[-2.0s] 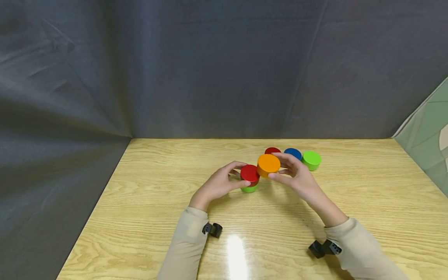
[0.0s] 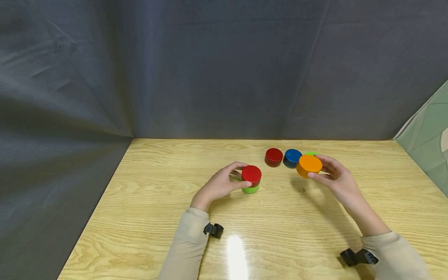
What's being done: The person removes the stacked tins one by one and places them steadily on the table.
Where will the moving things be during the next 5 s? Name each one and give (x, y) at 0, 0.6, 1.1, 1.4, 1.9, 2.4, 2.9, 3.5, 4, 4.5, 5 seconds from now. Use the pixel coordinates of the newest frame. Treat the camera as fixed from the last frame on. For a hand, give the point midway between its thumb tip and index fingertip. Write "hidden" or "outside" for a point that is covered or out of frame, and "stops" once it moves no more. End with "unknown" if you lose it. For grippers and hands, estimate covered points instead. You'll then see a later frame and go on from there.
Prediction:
orange round tin: (309, 166) (321, 165) (329, 164) (333, 164) (338, 163) (338, 162) (333, 161) stops
right hand: (318, 165) (330, 164) (338, 163) (341, 163) (345, 161) (346, 160) (342, 159) (338, 160) (339, 161) (342, 160) (346, 159)

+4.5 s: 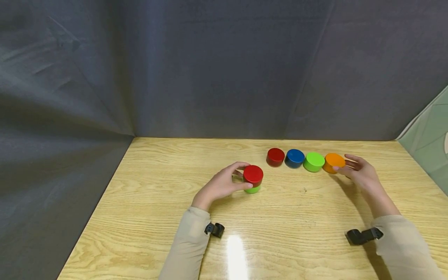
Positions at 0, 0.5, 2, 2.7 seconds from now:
right hand: (345, 161) (348, 160) (342, 166) (322, 170)

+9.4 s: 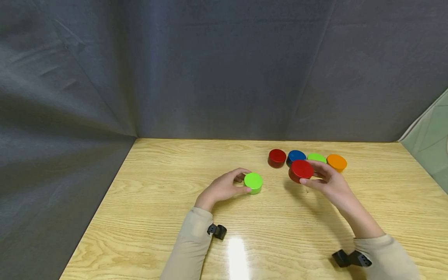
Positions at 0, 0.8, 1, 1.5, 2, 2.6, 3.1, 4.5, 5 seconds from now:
red round tin: (301, 171) (315, 172) (320, 172) (331, 173) (340, 171) (352, 171) (360, 170) (356, 169) (355, 169)
right hand: (308, 169) (323, 171) (328, 171) (337, 173) (345, 171) (356, 172) (366, 171) (364, 168) (364, 167)

